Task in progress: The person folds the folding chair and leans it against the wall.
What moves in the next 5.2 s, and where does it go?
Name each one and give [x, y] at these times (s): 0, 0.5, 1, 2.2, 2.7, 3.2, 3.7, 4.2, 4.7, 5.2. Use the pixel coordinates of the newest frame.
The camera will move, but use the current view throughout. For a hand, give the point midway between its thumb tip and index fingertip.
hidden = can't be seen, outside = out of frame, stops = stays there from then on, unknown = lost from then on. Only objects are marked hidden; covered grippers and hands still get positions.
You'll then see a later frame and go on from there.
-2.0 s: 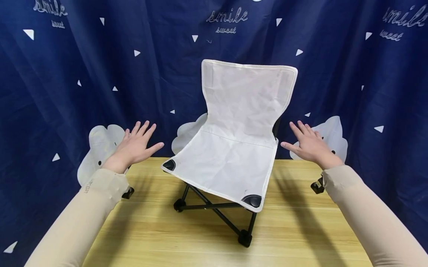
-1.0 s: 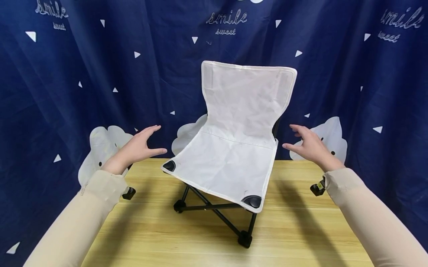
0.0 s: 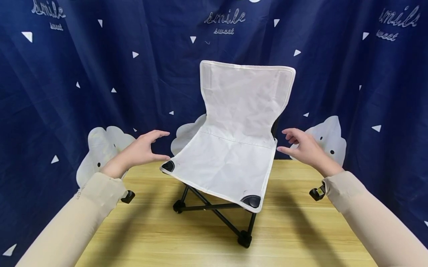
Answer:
left hand: [167, 147] [170, 151] [171, 157] [167, 166] [166, 168] [166, 170] [166, 172] stops
right hand: [281, 141] [276, 145] [268, 150] [259, 165] [255, 172] [251, 178] [248, 186] [245, 195] [244, 202] [246, 211]

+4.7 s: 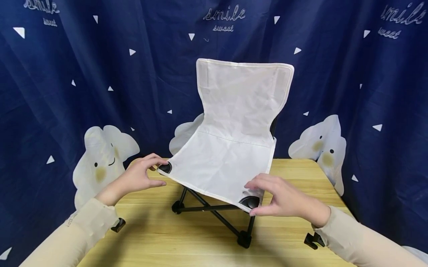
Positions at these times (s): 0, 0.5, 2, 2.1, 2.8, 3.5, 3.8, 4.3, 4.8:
left hand: [165, 175] [165, 174] [166, 173] [166, 173] [166, 172] [168, 169] [169, 169] [170, 168] [171, 165]
right hand: [246, 202] [247, 210] [248, 211] [248, 212] [248, 211] [247, 207] [247, 206] [247, 204] [245, 200]

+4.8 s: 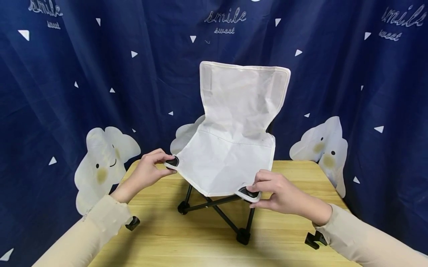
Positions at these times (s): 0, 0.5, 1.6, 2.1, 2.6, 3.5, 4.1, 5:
left hand: [173, 167] [174, 166] [180, 161] [182, 160] [181, 160] [180, 160] [181, 161] [187, 156]
right hand: [246, 202] [247, 198] [247, 188] [247, 186] [247, 187] [248, 188] [249, 186] [247, 176]

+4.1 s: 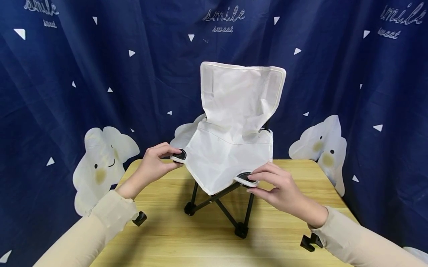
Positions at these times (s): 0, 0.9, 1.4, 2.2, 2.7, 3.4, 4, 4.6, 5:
left hand: [180, 160] [185, 156] [188, 155] [192, 153] [194, 153] [199, 152] [203, 151] [206, 151] [208, 150]
right hand: [248, 185] [245, 176] [245, 172] [244, 167] [243, 165] [241, 161] [239, 158] [236, 157] [234, 156]

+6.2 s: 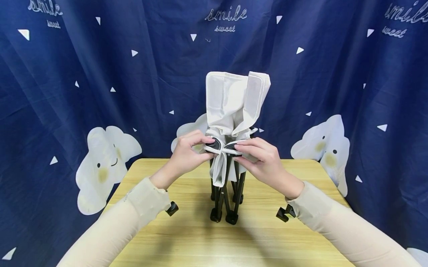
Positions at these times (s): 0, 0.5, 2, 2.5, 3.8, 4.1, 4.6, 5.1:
left hand: [214, 149] [215, 148] [211, 148] [204, 147] [189, 152] [188, 156] [189, 163] [190, 168]
right hand: [234, 154] [234, 152] [238, 152] [244, 147] [268, 146] [270, 146] [272, 152] [271, 158]

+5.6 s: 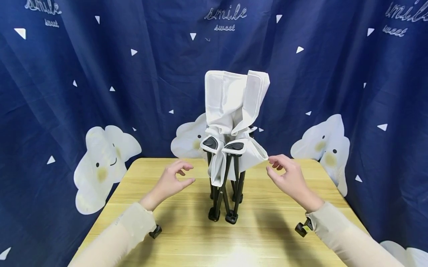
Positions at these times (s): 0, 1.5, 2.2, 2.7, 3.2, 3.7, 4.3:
left hand: [192, 175] [194, 194] [196, 202] [198, 205] [205, 205] [211, 206] [215, 207]
right hand: [268, 165] [264, 183] [261, 190] [256, 196] [248, 200] [242, 203] [236, 203]

